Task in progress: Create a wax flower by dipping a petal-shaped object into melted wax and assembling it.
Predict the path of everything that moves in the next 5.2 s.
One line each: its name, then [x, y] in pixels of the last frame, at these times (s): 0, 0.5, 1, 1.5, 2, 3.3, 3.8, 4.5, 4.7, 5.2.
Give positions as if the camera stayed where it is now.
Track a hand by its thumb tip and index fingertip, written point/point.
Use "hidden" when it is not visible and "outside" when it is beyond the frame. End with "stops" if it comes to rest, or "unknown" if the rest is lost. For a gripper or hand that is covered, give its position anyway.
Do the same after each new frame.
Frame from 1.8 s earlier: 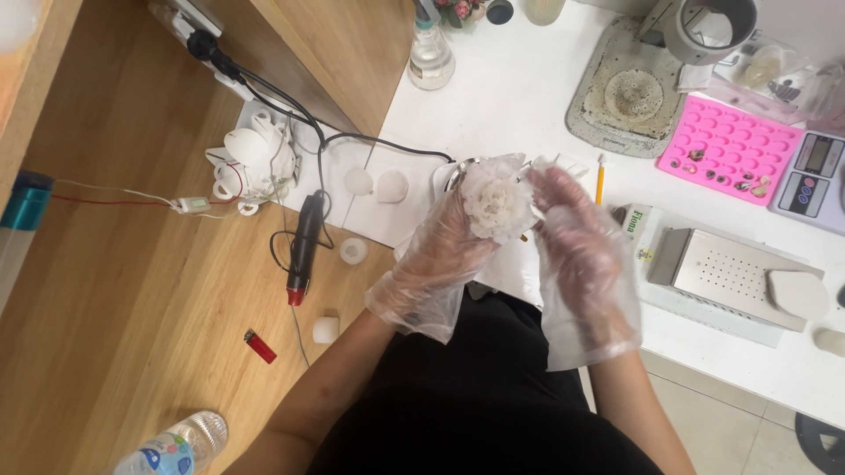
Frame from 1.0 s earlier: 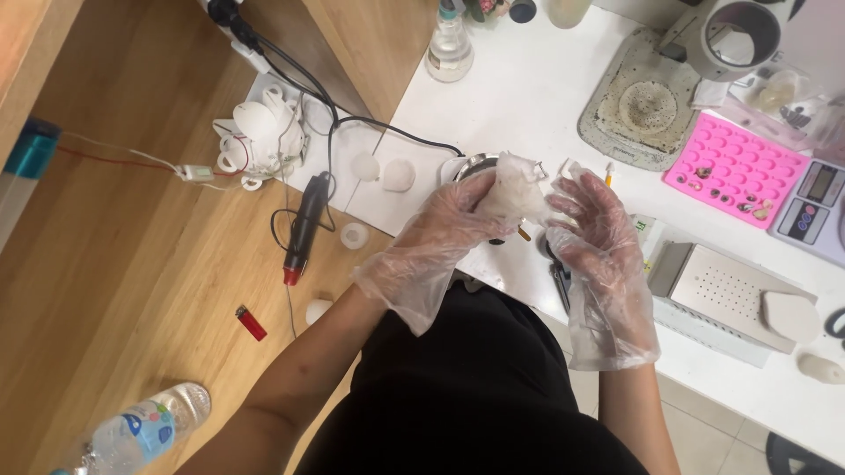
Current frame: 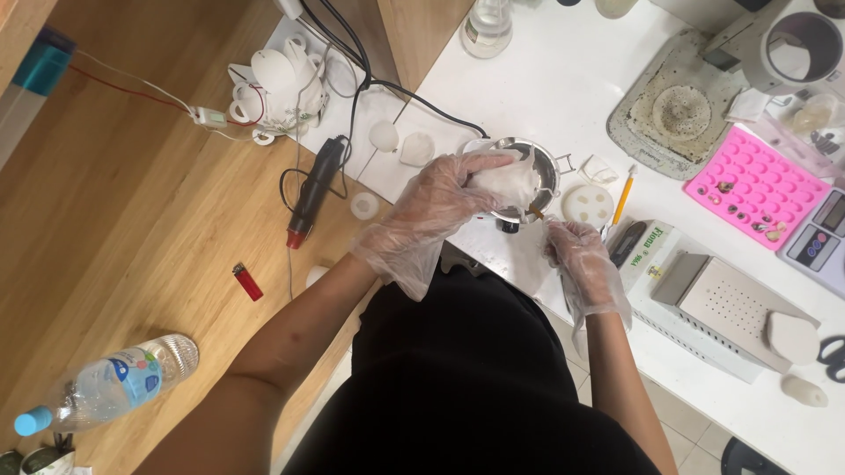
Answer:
white wax flower: [510, 181] [509, 179] [507, 170] [509, 165] [511, 165] [521, 163] [527, 151] [535, 150] [527, 155] [527, 164]
long gold spoon: [536, 214] [551, 207] [605, 193] [574, 197] [569, 194] [636, 185] [619, 202] [544, 195] stops
left hand: [502, 203]/[517, 160] [503, 199]/[515, 161] [505, 187]/[510, 148] [499, 187]/[512, 140] [499, 186]/[515, 138] [512, 184]/[524, 150] [513, 174]/[521, 138] [494, 160]/[518, 136] [495, 161]/[517, 137] [501, 161]/[530, 149]
right hand: [547, 221]/[546, 238] [564, 214]/[560, 238] [667, 210]/[680, 234] [637, 219]/[645, 244] [636, 217]/[640, 238] [730, 186]/[721, 207] [687, 216]/[679, 222] [559, 196]/[563, 227] [572, 200]/[591, 158] [530, 235]/[544, 196]

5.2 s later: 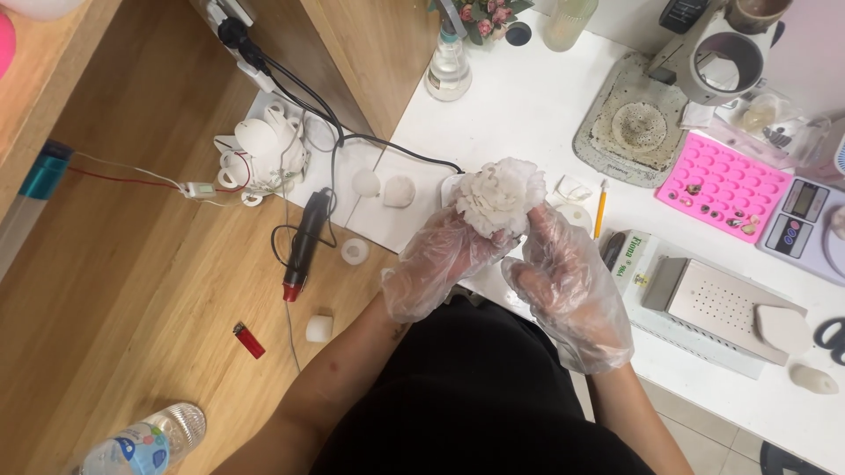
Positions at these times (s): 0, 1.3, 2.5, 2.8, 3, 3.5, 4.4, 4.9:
white wax flower: [499, 198] [468, 200] [593, 192] [662, 181] [711, 174] [700, 163] outside outside
left hand: [476, 197]/[502, 183] [481, 233]/[481, 184] [555, 198]/[577, 166] [617, 176]/[634, 153] [668, 161]/[681, 147] [672, 162]/[681, 145] outside [742, 22]/outside
right hand: [508, 262]/[517, 225] [461, 237]/[476, 192] [578, 233]/[601, 171] [650, 215]/[681, 157] [705, 210]/[731, 151] [707, 194]/[726, 139] [802, 103]/[815, 82] [781, 23]/outside

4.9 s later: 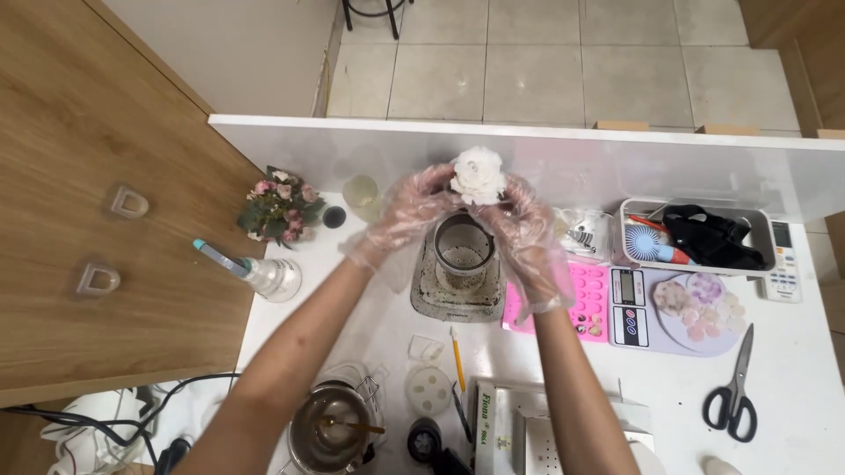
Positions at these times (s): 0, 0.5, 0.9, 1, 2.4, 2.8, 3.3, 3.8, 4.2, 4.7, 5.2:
long gold spoon: [351, 425] [351, 425] [351, 425] [351, 425] [351, 425] [351, 425] [351, 425] [351, 425] [373, 414] [371, 405] [390, 399]
left hand: [458, 199]/[463, 165] [468, 210]/[469, 177] [466, 214]/[468, 177] [464, 212]/[465, 177] outside/[187, 449] outside outside outside/[261, 471] outside outside outside/[259, 473]
right hand: [474, 204]/[483, 175] [477, 213]/[497, 178] [484, 224]/[513, 183] [482, 226]/[513, 186] [456, 371]/[463, 358] [412, 422]/[426, 406] [402, 445]/[420, 422] [382, 422]/[422, 434] [382, 422]/[405, 440] [376, 418]/[395, 435] [656, 440]/[655, 396]

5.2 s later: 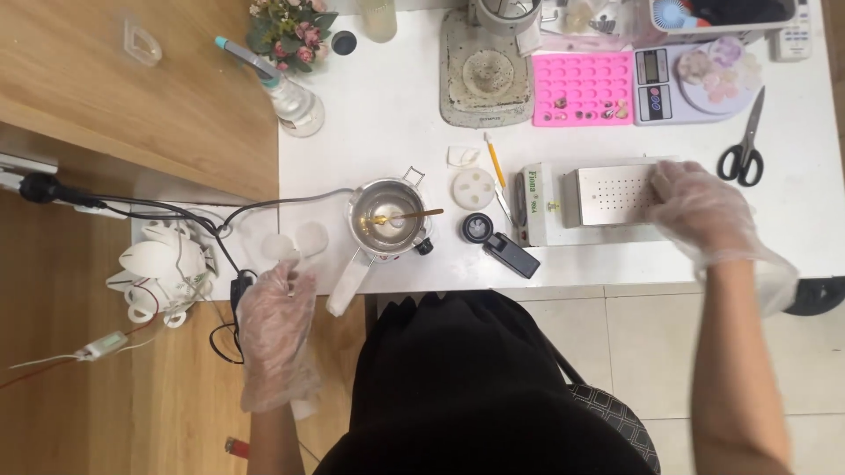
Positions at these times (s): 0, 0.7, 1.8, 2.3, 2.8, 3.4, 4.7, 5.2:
white petal-shaped mold: [312, 239] [312, 239] [305, 244] [317, 238] [371, 210] [332, 247] [357, 207] [345, 209]
left hand: [312, 271]/[296, 260] [258, 359]/[259, 357] [297, 237]/[284, 226] [308, 241]/[308, 232] [374, 240]/[363, 208] [333, 259]/[332, 231] [310, 208]/[338, 181] [354, 226]/[325, 200]
right hand: [656, 189]/[658, 152] [589, 179]/[599, 157] [416, 207]/[433, 229] [446, 204]/[441, 217] [434, 216]/[456, 249] [431, 211]/[436, 230] [442, 215]/[454, 240] [446, 205]/[454, 232]

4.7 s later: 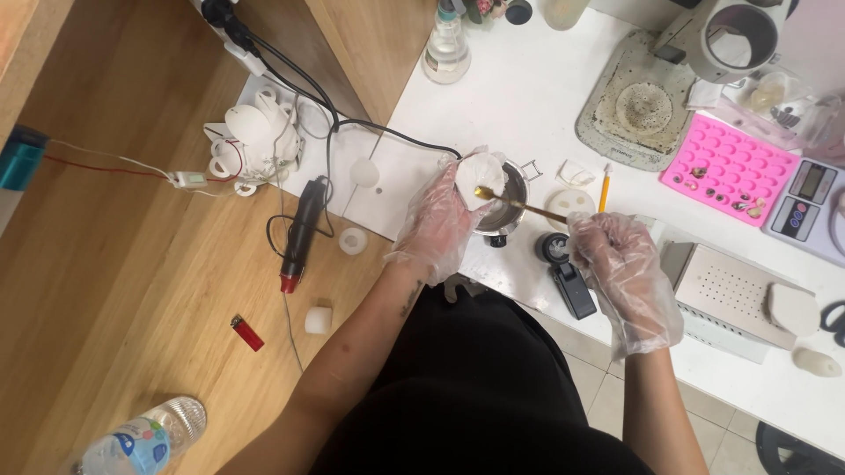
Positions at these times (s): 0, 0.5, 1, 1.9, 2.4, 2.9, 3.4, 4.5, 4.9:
white petal-shaped mold: [479, 179] [462, 176] [433, 190] [447, 191] [476, 185] [476, 178] [468, 179] [480, 188] [485, 194]
left hand: [450, 160]/[484, 148] [473, 196]/[456, 159] [401, 176]/[424, 165] [444, 189]/[447, 177] [445, 173]/[468, 160] [445, 163]/[473, 156] [421, 195]/[442, 171] [476, 218]/[462, 187] [467, 227]/[484, 210]
right hand: [580, 225]/[576, 254] [593, 217]/[584, 246] [541, 203]/[542, 230] [568, 200]/[569, 227] [574, 217]/[570, 246] [565, 222]/[565, 253] [583, 217]/[579, 240] [575, 217]/[572, 248] [571, 219]/[578, 251]

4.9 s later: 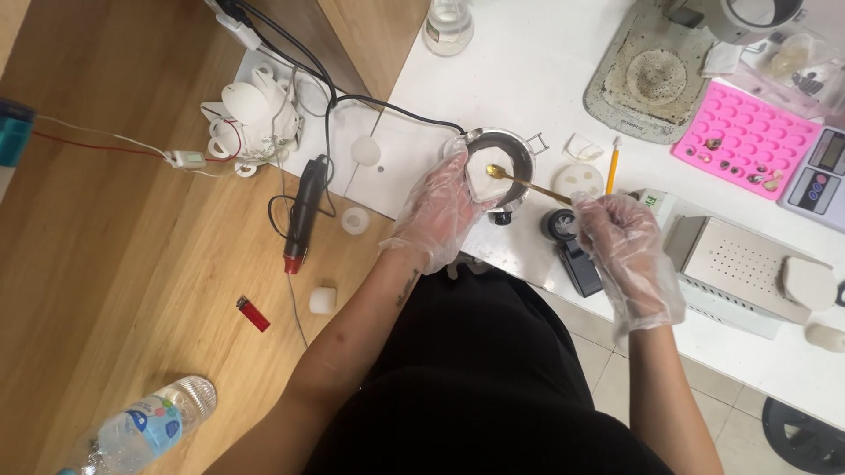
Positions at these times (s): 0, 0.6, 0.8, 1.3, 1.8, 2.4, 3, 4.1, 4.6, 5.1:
white petal-shaped mold: [488, 174] [490, 179] [483, 174] [475, 163] [458, 165] [445, 174] [503, 174] [498, 177] [495, 164] [495, 164]
left hand: [470, 209]/[488, 191] [475, 206]/[484, 177] [492, 198]/[480, 164] [456, 152]/[472, 142] [468, 177]/[450, 150] [416, 154]/[438, 148] [469, 144]/[500, 143] [467, 147]/[496, 145] [451, 153]/[488, 128] [477, 206]/[494, 182]
right hand: [579, 199]/[585, 232] [583, 191]/[585, 229] [587, 198]/[591, 225] [581, 205]/[586, 226] [578, 193]/[579, 227] [576, 186]/[571, 211] [591, 185]/[601, 215] [587, 177]/[603, 212] [588, 184]/[599, 211] [585, 190]/[592, 211]

